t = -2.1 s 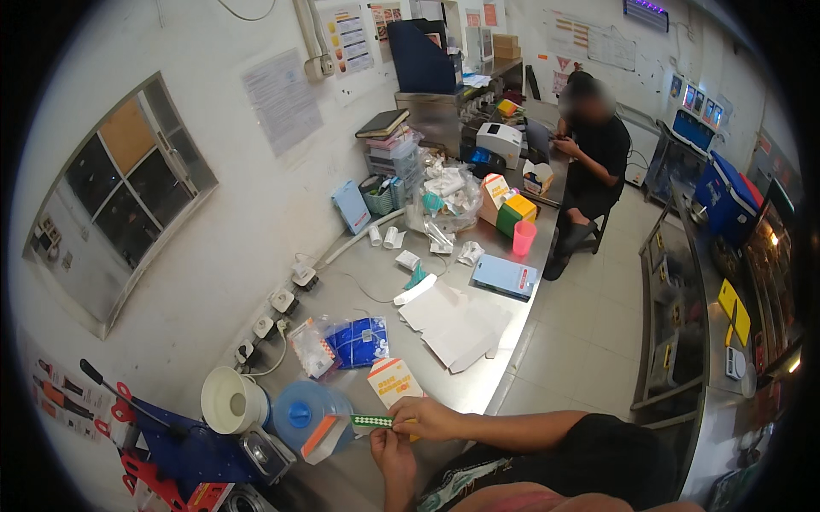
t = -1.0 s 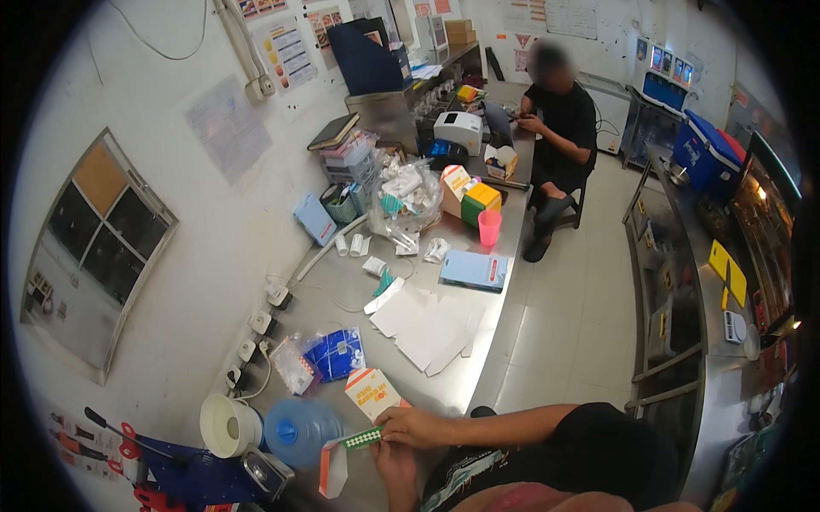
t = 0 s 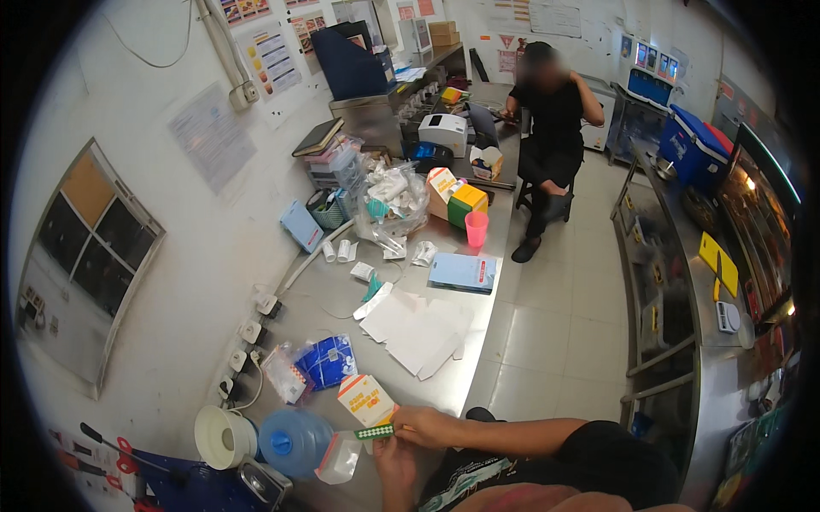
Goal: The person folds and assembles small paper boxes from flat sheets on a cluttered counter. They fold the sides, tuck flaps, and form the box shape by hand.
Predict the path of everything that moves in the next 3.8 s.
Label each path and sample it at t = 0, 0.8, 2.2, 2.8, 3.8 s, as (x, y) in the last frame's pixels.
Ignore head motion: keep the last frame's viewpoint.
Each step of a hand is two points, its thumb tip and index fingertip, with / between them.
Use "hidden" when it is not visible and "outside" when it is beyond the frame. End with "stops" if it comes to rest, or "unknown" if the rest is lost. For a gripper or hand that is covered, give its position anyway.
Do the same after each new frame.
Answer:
yellow, orange and green paper box: (351, 451) (347, 438) (372, 461) (347, 487) (370, 485)
left hand: (393, 435)/(386, 423) (396, 445)/(384, 435) (398, 473)/(386, 465) (363, 482)/(362, 480) (372, 472)/(376, 473)
right hand: (399, 434)/(399, 428) (399, 446)/(396, 434) (391, 445)/(393, 443) (362, 466)/(363, 462) (380, 468)/(383, 466)

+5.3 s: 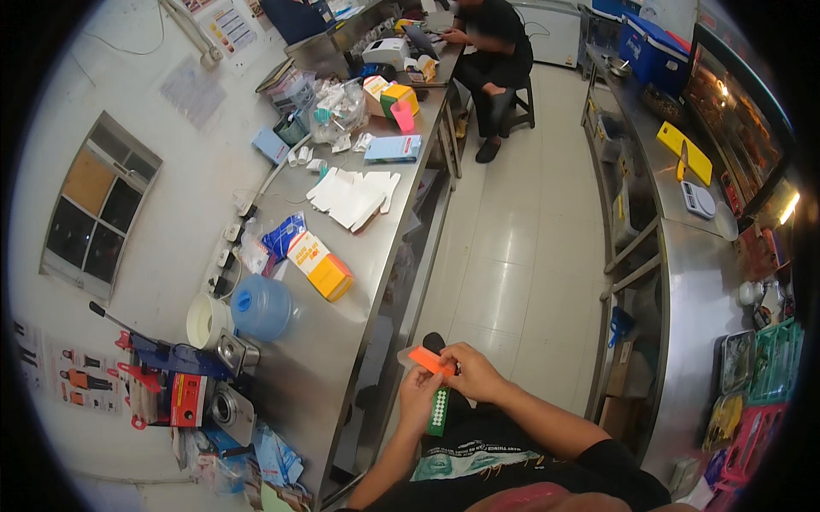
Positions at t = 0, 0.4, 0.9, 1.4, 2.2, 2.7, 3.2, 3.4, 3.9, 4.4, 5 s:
yellow, orange and green paper box: (428, 378) (455, 374) (442, 395) (444, 385) (426, 362) (360, 342) (337, 330) (333, 327) (322, 292) (313, 283) (317, 274)
left hand: (439, 373)/(437, 366) (471, 375)/(457, 348) (429, 356)/(428, 350) (438, 359)/(436, 351) (424, 343)/(425, 341) (347, 323)/(348, 325) (329, 311)/(329, 314) (322, 311)/(323, 314) (325, 303)/(327, 306) (308, 291)/(311, 294) (307, 282)/(309, 284)
right hand: (445, 376)/(443, 361) (461, 365)/(458, 336) (454, 375)/(439, 362) (457, 360)/(452, 343) (432, 340)/(428, 330) (355, 315)/(355, 310) (328, 303)/(331, 298) (324, 301)/(327, 298) (338, 272)/(338, 275) (408, 12)/(348, 12) (368, 102)/(348, 124)

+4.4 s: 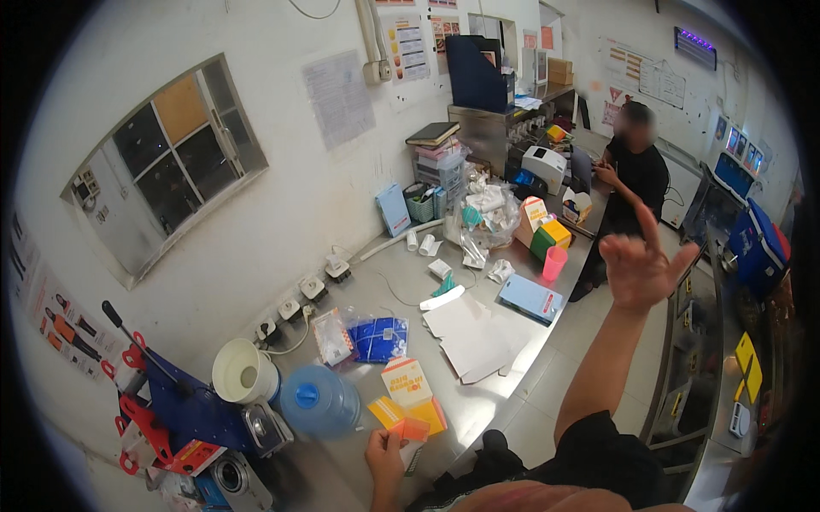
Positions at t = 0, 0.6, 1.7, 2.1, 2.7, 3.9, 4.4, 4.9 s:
yellow, orange and green paper box: (404, 426) (411, 418) (401, 426) (403, 426) (381, 398) (383, 438) (370, 465) (366, 474)
left hand: (394, 433)/(395, 436) (397, 423)/(399, 425) (395, 431)/(397, 434) (390, 432)/(392, 435) (364, 411)/(368, 414) (383, 451)/(381, 451) (371, 457)/(372, 452) (367, 467)/(369, 466)
right hand: (691, 237)/(642, 185) (576, 284)/(534, 288) (704, 214)/(611, 197) (594, 288)/(554, 276) (584, 141)/(582, 136) (399, 466)/(404, 449) (380, 460)/(378, 451) (374, 472)/(371, 464)

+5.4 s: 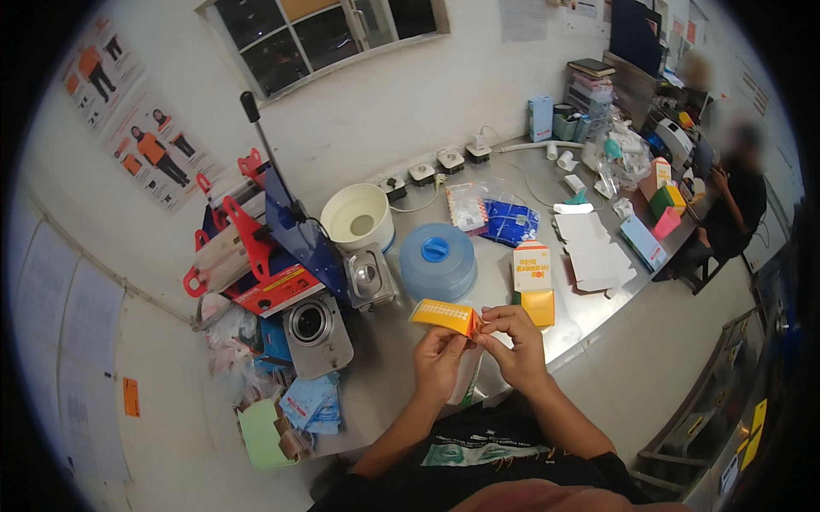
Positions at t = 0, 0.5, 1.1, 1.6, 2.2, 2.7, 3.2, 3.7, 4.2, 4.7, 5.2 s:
yellow, orange and green paper box: (455, 330) (467, 326) (548, 374) (573, 399) (648, 435) (662, 398) (654, 298) (627, 266) (625, 254) (587, 259) (559, 271)
left hand: (460, 336)/(460, 323) (468, 343)/(468, 332) (501, 397)/(509, 400) (582, 344)/(590, 347) (672, 387)/(665, 393) (669, 373)/(670, 366) (655, 296)/(650, 277) (610, 254)/(618, 258) (626, 269)/(615, 252) (599, 296)/(567, 270) (557, 294)/(538, 278)
right hand: (478, 341)/(482, 332) (476, 345)/(488, 327) (587, 348)/(583, 339) (622, 372)/(600, 361) (685, 401)/(671, 402) (686, 372)/(675, 369) (664, 293)/(659, 295) (642, 261)/(641, 247) (634, 254)/(627, 246) (606, 250)/(594, 245) (580, 269)/(565, 254)

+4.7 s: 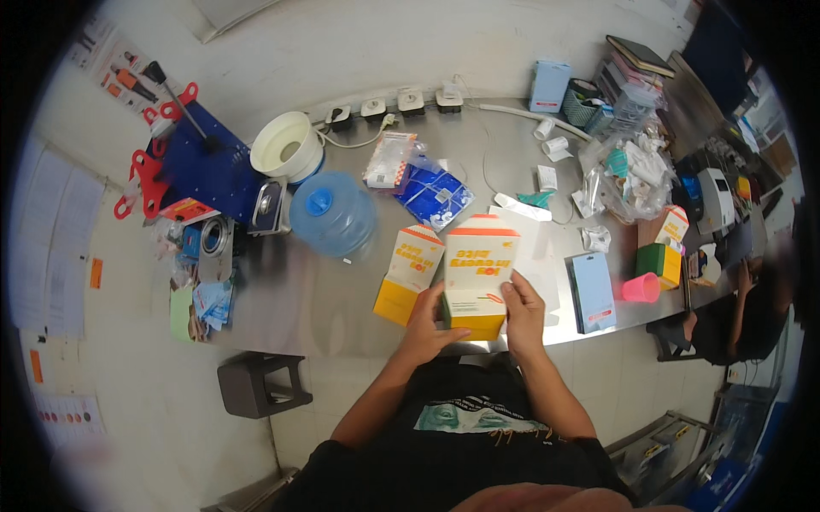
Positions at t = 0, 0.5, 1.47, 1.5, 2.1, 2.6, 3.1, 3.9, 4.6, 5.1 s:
yellow, orange and green paper box: (478, 282) (428, 279) (461, 315) (464, 315) (567, 301) (627, 278) (540, 277) (418, 280) (412, 280) (433, 268)
yellow, orange and green paper box: (407, 275) (407, 275) (407, 275) (407, 275) (407, 275) (407, 275) (407, 275) (411, 285) (414, 293) (444, 283)
left hand: (467, 330)/(447, 280) (404, 304)/(406, 274) (450, 308)/(455, 291) (452, 308)/(457, 291) (557, 299)/(552, 285) (624, 311)/(603, 268) (531, 305)/(511, 273) (404, 292)/(392, 274) (393, 290)/(388, 276) (439, 254)/(437, 241)
right hand: (505, 284)/(500, 269) (450, 291)/(453, 262) (486, 300)/(475, 297) (488, 300)/(477, 298) (583, 297)/(574, 291) (633, 275)/(621, 267) (558, 280)/(550, 265) (414, 306)/(431, 278) (586, 290)/(593, 287) (666, 320)/(662, 323)

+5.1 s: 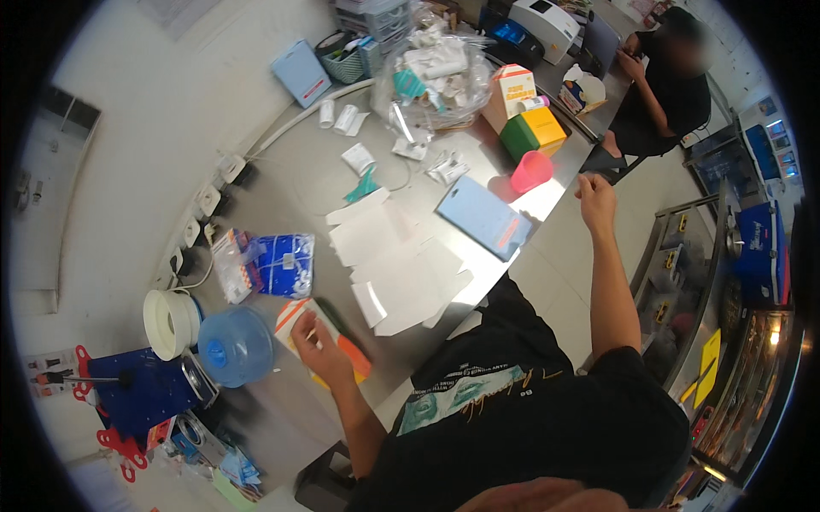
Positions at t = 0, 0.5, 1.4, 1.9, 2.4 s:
yellow, orange and green paper box: (340, 343) (354, 335) stops
pink plastic cup: (530, 172) (528, 179) (574, 152) (611, 160) (611, 176)
yellow and green paper box with a small pink tube: (525, 116) (525, 116) (525, 116) (514, 118) (507, 155)
left hand: (317, 322)/(308, 312) (515, 201)/(506, 172) (505, 244)/(483, 217) (550, 138)/(530, 109) (536, 162)/(518, 145)
right hand: (581, 178)/(581, 182) (525, 205)/(527, 173) (561, 186)/(555, 144) (600, 178)/(603, 150) (601, 193)/(606, 168)

